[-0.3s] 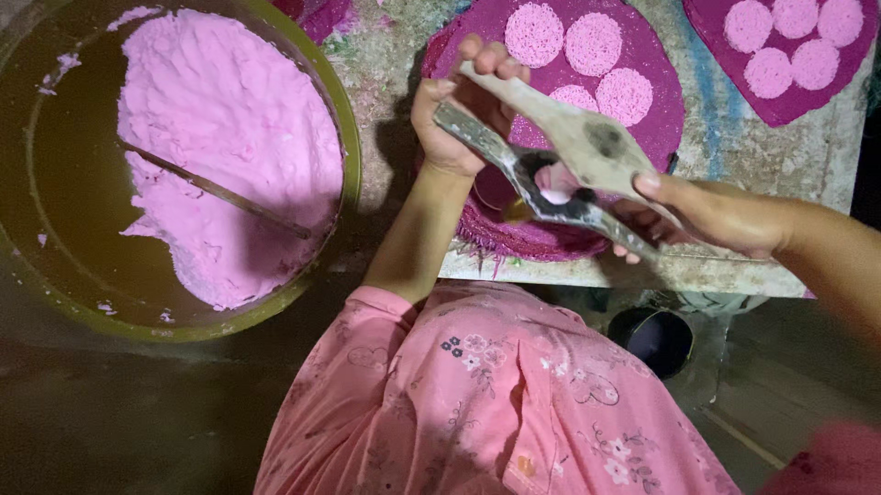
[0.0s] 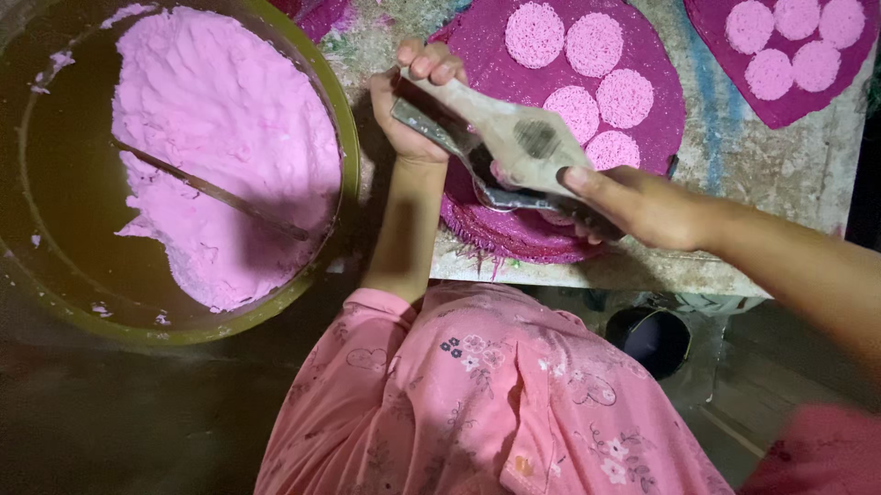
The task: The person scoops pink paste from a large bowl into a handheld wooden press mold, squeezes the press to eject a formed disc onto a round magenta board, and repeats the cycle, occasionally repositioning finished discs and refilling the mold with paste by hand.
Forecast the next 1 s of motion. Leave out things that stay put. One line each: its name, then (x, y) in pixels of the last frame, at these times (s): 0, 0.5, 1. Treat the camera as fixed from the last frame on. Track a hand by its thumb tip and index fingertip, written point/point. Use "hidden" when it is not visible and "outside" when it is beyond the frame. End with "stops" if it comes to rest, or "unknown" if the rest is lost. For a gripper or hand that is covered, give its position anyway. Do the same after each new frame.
wooden press mold: (523, 154) (535, 134) (541, 142)
left hand: (386, 76)/(406, 68) (404, 47)/(430, 48) (416, 59)/(437, 64)
right hand: (575, 172)/(587, 234) (575, 161)/(601, 195) (576, 167)/(598, 212)

